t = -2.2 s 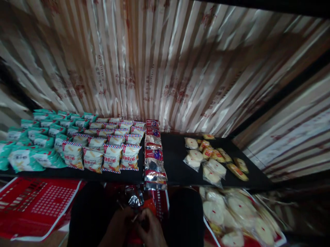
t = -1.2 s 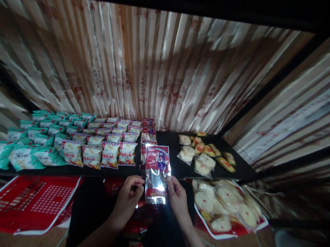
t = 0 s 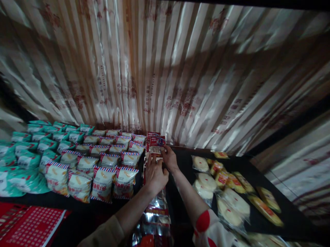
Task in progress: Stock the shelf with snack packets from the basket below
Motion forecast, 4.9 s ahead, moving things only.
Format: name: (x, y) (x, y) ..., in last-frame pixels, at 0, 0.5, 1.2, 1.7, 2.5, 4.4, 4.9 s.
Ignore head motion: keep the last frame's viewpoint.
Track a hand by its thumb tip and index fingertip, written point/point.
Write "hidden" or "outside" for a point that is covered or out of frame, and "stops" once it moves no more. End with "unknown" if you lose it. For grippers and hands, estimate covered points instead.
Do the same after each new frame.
red and silver snack packet: hidden hidden hidden hidden hidden (122, 239) outside
left hand: (164, 170)/(163, 160) (160, 164)/(157, 154) (158, 160)/(156, 151) (159, 161)/(163, 159) outside outside/(120, 239) (105, 234)/(114, 245)
right hand: (163, 149)/(162, 145) (159, 145)/(159, 142) (156, 145)/(157, 145) (162, 146)/(161, 145) unknown

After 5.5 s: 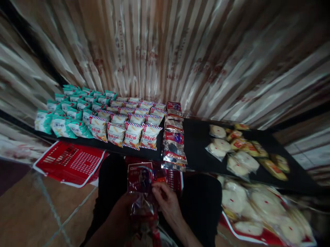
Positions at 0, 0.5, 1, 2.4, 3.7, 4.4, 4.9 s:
red and silver snack packet: (141, 190) (185, 191) (209, 178) (178, 131) (177, 127) stops
left hand: (140, 195)/(143, 193) (186, 195)/(183, 184) (200, 187)/(200, 181) (178, 144)/(176, 136) (179, 183)/(186, 189) (148, 178)/(146, 178) (148, 175)/(147, 177)
right hand: (153, 188)/(150, 188) (190, 181)/(186, 174) (218, 177)/(217, 166) (183, 133)/(180, 131) (202, 148)/(201, 143) (151, 187)/(147, 183) (156, 183)/(152, 176)

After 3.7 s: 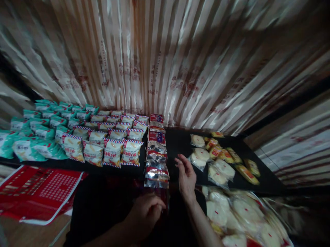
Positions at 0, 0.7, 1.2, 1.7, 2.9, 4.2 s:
red and silver snack packet: hidden (133, 194) (134, 197) (137, 195) (167, 198) (157, 158)
left hand: (158, 206)/(165, 212) (133, 198)/(131, 198) (133, 195)/(133, 196) (141, 197)/(140, 204) (154, 207)/(153, 212) (151, 169)/(153, 166)
right hand: (180, 162)/(180, 156) (134, 211)/(131, 205) (141, 203)/(137, 196) (142, 207)/(134, 192) (174, 201)/(172, 190) (161, 159)/(162, 152)

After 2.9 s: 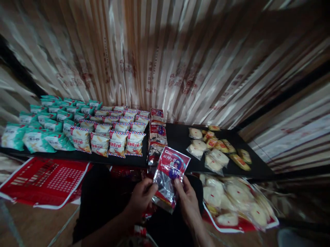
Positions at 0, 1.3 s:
red and silver snack packet: (169, 178) (159, 147)
left hand: (158, 184)/(156, 190) (154, 156)/(155, 153)
right hand: (175, 179)/(172, 172) (163, 148)/(163, 142)

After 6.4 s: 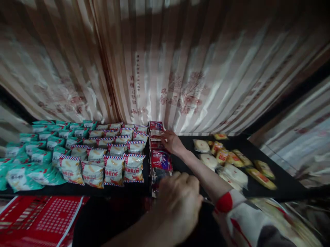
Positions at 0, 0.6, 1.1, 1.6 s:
left hand: (199, 200)/(198, 196) (166, 148)/(160, 141) (164, 151)/(160, 143) (164, 151)/(160, 143)
right hand: (162, 138)/(159, 138) (151, 128)/(150, 127) stops

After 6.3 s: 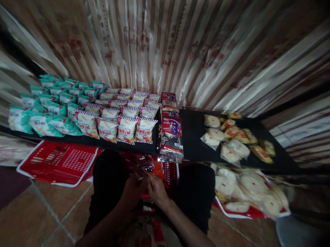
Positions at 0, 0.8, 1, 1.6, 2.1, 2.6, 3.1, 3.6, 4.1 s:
red and silver snack packet: (141, 169) (179, 164) (194, 161) (181, 115) (173, 115) stops
left hand: (149, 178)/(148, 179) (175, 177)/(174, 175) (187, 170)/(188, 166) (170, 136)/(176, 134) (176, 137)/(179, 129) (177, 137)/(177, 129) (175, 137)/(176, 128) stops
right hand: (147, 179)/(140, 175) (188, 165)/(181, 165) (201, 162)/(194, 162) (189, 115)/(186, 119) (179, 113)/(177, 117) (178, 115)/(182, 110) (170, 116)/(172, 110) (164, 113)/(163, 108) (164, 112)/(164, 108)

